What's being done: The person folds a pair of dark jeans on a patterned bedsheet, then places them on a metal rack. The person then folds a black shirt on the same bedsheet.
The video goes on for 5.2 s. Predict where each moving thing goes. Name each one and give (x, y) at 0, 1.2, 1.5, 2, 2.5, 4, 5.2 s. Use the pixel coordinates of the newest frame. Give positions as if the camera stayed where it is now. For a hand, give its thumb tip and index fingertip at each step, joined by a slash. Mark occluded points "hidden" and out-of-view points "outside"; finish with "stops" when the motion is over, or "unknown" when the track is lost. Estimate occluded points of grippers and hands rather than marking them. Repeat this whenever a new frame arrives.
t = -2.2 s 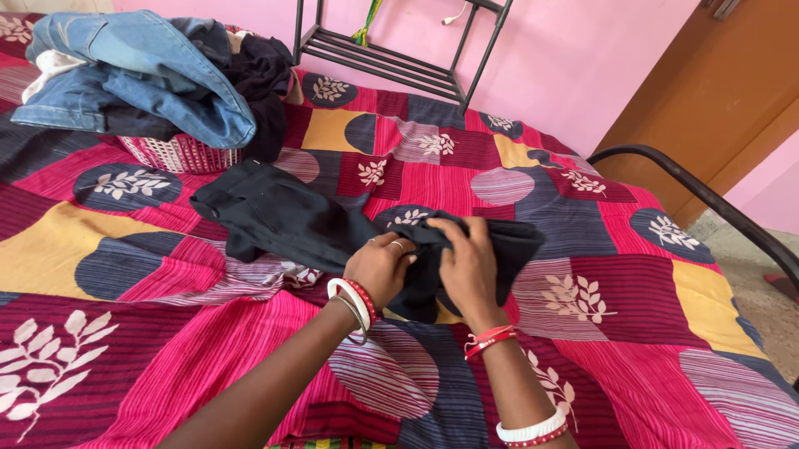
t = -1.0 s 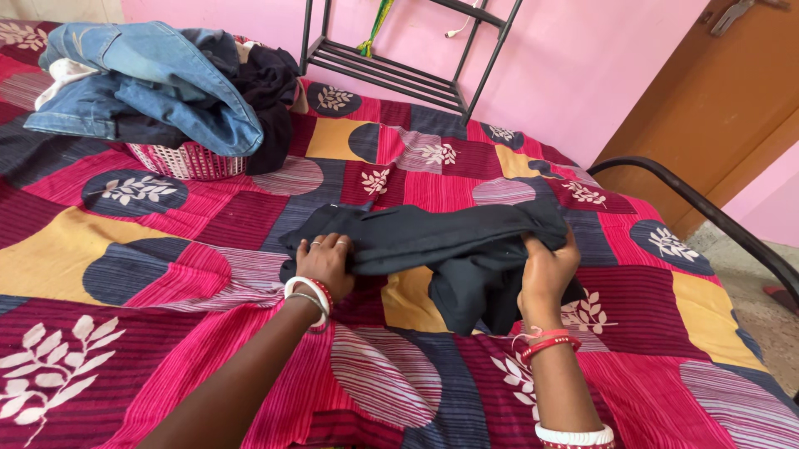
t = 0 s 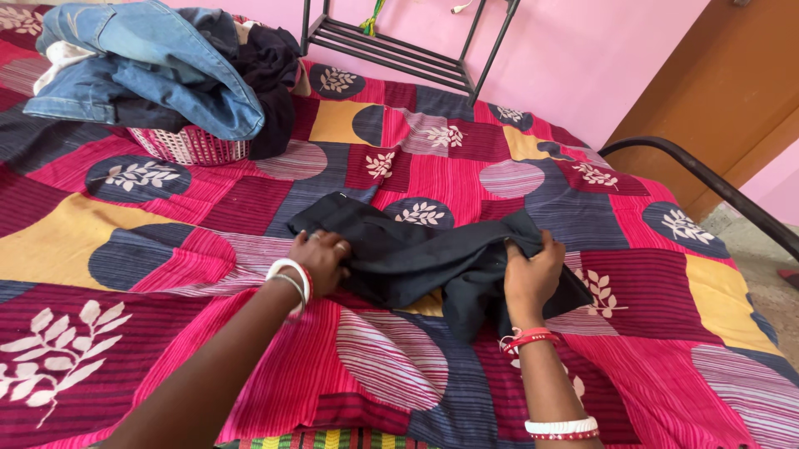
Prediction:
black trousers: (431, 258) (412, 215) (423, 185) (409, 239) (406, 237) (414, 237) (403, 234)
left hand: (344, 269)/(346, 245) (299, 175)/(304, 166) (306, 175)/(322, 157) (323, 264)/(330, 236) (317, 262)/(320, 235) (285, 223)/(284, 209) (266, 217)/(250, 210)
right hand: (507, 240)/(529, 236) (486, 213)/(502, 193) (502, 195)/(520, 173) (483, 261)/(487, 241) (353, 260)/(355, 236) (330, 219)/(328, 202) (398, 283)/(376, 252)

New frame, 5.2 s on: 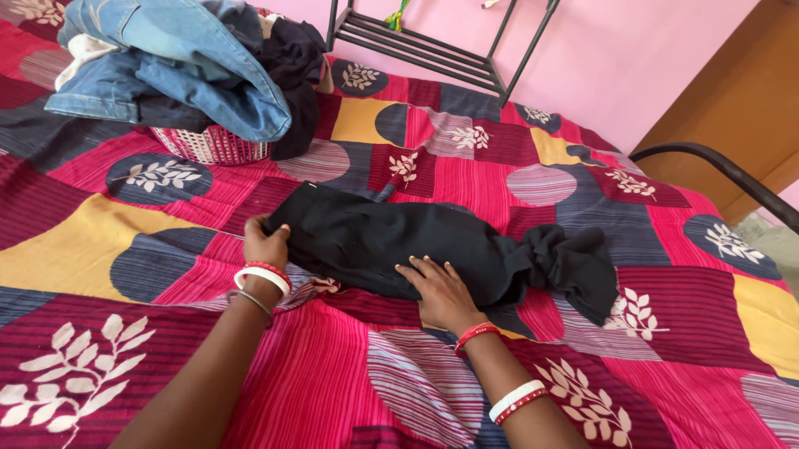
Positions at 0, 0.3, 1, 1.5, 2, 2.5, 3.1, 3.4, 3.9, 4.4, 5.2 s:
black trousers: (431, 247) (421, 253) (424, 261) (428, 262) (424, 264) (426, 268) (431, 275) (425, 275) (418, 273) (411, 270) (423, 260)
left hand: (286, 223)/(270, 216) (270, 244)/(244, 233) (366, 307)/(366, 267) (363, 311)/(368, 283) (377, 265)/(367, 232) (378, 265)/(359, 233) (378, 267)/(359, 232) (376, 260)/(360, 233) (351, 234)/(332, 210) (321, 212)/(318, 203) (362, 309)/(357, 285)
right hand: (425, 299)/(403, 266) (426, 304)/(411, 275) (485, 305)/(468, 290) (504, 313)/(492, 302) (443, 284)/(433, 273) (479, 229)/(473, 217) (489, 244)/(497, 236) (460, 251)/(462, 226) (420, 262)/(426, 241) (418, 263)/(426, 244) (442, 319)/(436, 300)

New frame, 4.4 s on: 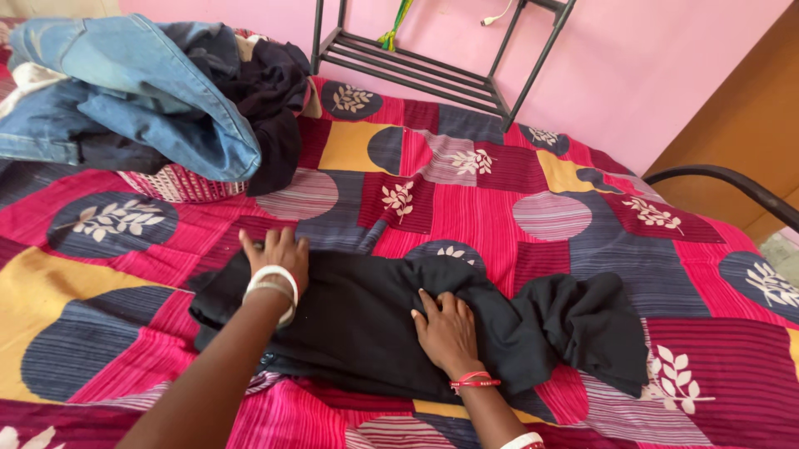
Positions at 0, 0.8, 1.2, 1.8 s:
left hand: (300, 256)/(298, 244) (344, 383)/(339, 349) (335, 362)/(331, 356) (272, 323)/(224, 283)
right hand: (414, 315)/(423, 291) (442, 392)/(434, 366) (455, 389)/(455, 378) (358, 355)/(366, 322)

